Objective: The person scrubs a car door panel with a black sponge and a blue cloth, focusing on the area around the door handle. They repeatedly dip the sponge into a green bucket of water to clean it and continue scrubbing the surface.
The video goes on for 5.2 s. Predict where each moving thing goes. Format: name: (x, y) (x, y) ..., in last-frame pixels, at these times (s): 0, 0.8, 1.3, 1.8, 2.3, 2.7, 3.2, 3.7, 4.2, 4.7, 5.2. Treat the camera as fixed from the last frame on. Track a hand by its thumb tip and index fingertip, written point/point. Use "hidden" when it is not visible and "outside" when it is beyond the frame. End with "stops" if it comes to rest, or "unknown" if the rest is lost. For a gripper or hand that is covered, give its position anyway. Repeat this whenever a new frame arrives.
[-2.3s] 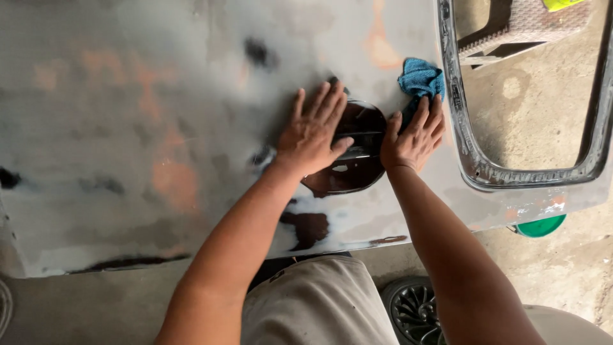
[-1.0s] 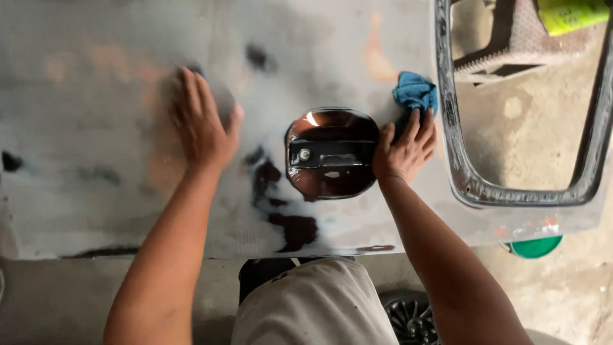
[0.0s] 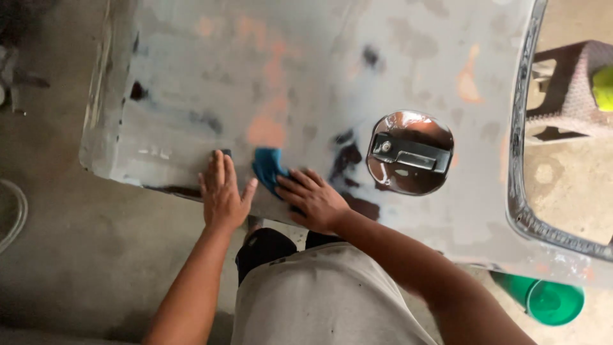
blue cloth: (269, 169) (298, 178) (316, 189) (318, 172) (283, 165) (284, 103) (365, 116) (355, 114) stops
black sanding sponge: (222, 160) (225, 161) (223, 156) (219, 154) (221, 154) (221, 155) (221, 119) (222, 92) (234, 85) (242, 91) (240, 89)
left hand: (256, 184)/(229, 155) (248, 197)/(233, 158) (251, 190)/(228, 150) (252, 186)/(223, 149) (249, 185)/(226, 151) (249, 187)/(225, 153) (258, 150)/(231, 116) (262, 135)/(237, 100) (265, 118)/(241, 84) (275, 133)/(255, 94) (279, 131)/(259, 94)
right hand: (292, 210)/(281, 182) (297, 214)/(296, 193) (337, 192)/(337, 187) (320, 185)/(329, 158) (289, 191)/(279, 165) (274, 133)/(282, 100) (339, 137)/(365, 113) (331, 140)/(356, 113) stops

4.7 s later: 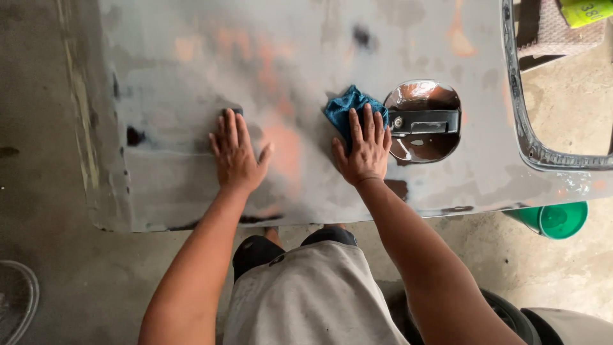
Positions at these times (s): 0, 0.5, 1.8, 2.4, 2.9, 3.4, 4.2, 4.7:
black sanding sponge: (232, 116) (229, 114) (296, 145) (248, 112) (270, 125) (275, 112) (310, 154) (314, 158)
left hand: (276, 148)/(245, 114) (278, 145)/(248, 113) (312, 189)/(303, 147) (281, 143)/(252, 110) (297, 161)/(275, 124) (304, 147)/(279, 111) (324, 191)/(312, 150) (326, 203)/(319, 161)

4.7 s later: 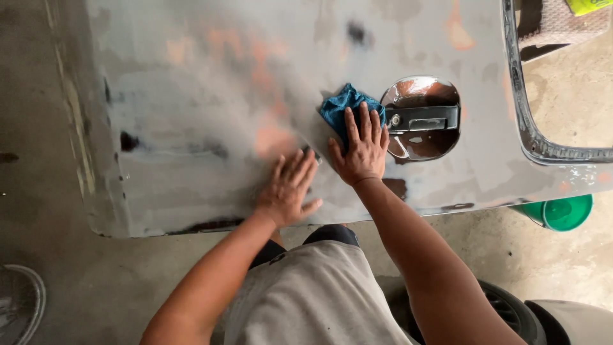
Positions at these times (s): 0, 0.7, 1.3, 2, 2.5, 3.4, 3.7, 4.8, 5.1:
blue cloth: (351, 108) (347, 106) (350, 109) (325, 29) (148, 184) (305, 162) (321, 139) (336, 83) (336, 82)
black sanding sponge: (307, 156) (264, 95) (294, 121) (211, 206) (139, 237) (206, 197) (206, 153) (216, 75) (246, 80)
left hand: (321, 201)/(313, 159) (304, 135)/(275, 97) (321, 168)/(303, 121) (250, 230)/(216, 205) (187, 239)/(145, 231) (249, 224)/(216, 193) (244, 182)/(214, 153) (264, 104)/(226, 71) (273, 123)/(253, 81)
right hand: (330, 139)/(347, 105) (330, 139)/(347, 105) (331, 138)/(348, 106) (311, 61)/(319, 21) (174, 215)/(150, 188) (292, 197)/(300, 164) (309, 168)/(319, 135) (322, 114)/(333, 77) (323, 114)/(335, 78)

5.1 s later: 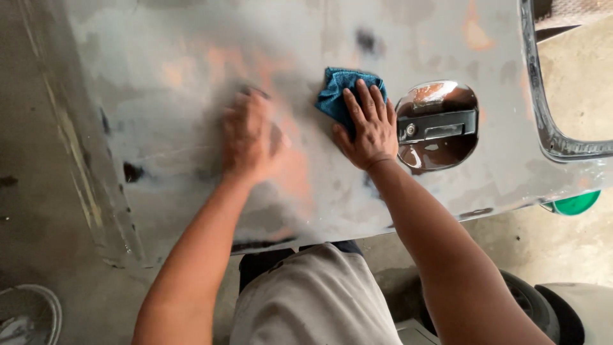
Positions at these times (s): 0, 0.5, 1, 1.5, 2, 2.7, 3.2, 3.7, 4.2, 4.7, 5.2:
blue cloth: (350, 92) (356, 90) (353, 92) (351, 95) (364, 85) stops
black sanding sponge: (255, 96) (226, 78) (257, 81) (290, 103) (328, 120) (240, 66) (274, 74) (309, 96) (314, 104) (322, 111) (304, 100)
left hand: (285, 138)/(262, 97) (283, 115)/(251, 81) (302, 117)/(266, 80) (322, 155)/(303, 109) (329, 157)/(320, 111) (287, 96)/(246, 63) (311, 115)/(279, 75) (333, 151)/(318, 101) (327, 147)/(311, 100) (331, 163)/(327, 116) (319, 152)/(312, 105)
right hand: (337, 127)/(349, 88) (339, 128)/(350, 89) (337, 127)/(349, 88) (336, 128)/(347, 91) (342, 120)/(360, 84) stops

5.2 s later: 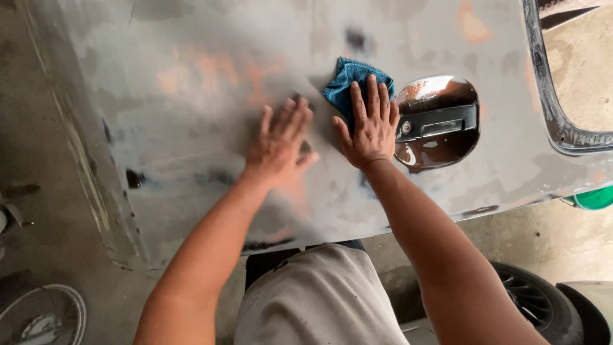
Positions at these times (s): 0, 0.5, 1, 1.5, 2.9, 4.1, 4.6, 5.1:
blue cloth: (356, 83) (356, 85) (357, 84) (356, 84) (357, 88) (359, 84) (357, 90) (398, 12)
black sanding sponge: (298, 103) (301, 104) (282, 98) (276, 95) (298, 116) (297, 119) (320, 117) (280, 113)
left hand: (317, 155)/(307, 109) (318, 155)/(308, 109) (309, 145)/(287, 98) (304, 142)/(284, 97) (333, 167)/(310, 121) (321, 164)/(295, 121) (339, 167)/(327, 119) (322, 152)/(288, 115)
right hand: (334, 119)/(355, 82) (336, 119)/(356, 83) (336, 119)/(357, 82) (336, 120)/(356, 83) (337, 120)/(356, 82) (338, 118)/(358, 81) (338, 119)/(358, 81) (385, 45)/(396, 8)

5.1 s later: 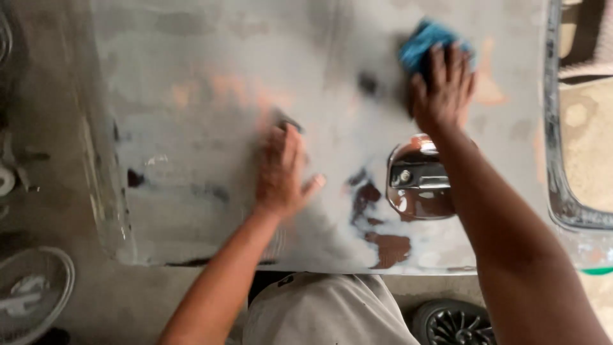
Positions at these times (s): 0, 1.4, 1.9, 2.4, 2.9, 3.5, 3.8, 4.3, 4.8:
blue cloth: (433, 52) (348, 162) (340, 256) (236, 208) (258, 188) (259, 154) (271, 133) (321, 79) (323, 80)
black sanding sponge: (288, 128) (264, 170) (310, 227) (295, 211) (326, 211) (295, 190) (465, 65) (528, 87) (459, 75)
left hand: (321, 176)/(296, 132) (301, 204)/(272, 167) (305, 263)/(304, 222) (243, 246)/(235, 215) (274, 238)/(269, 204) (276, 177)/(268, 172) (307, 161)/(278, 136) (351, 122)/(325, 86) (345, 121)/(324, 86)
right hand: (412, 81)/(432, 47) (347, 193)/(349, 168) (343, 259)/(347, 248) (278, 237)/(294, 211) (329, 241)/(326, 219) (325, 210)/(300, 195) (434, 104)/(446, 74) (499, 107)/(520, 86) (431, 119)/(450, 85)

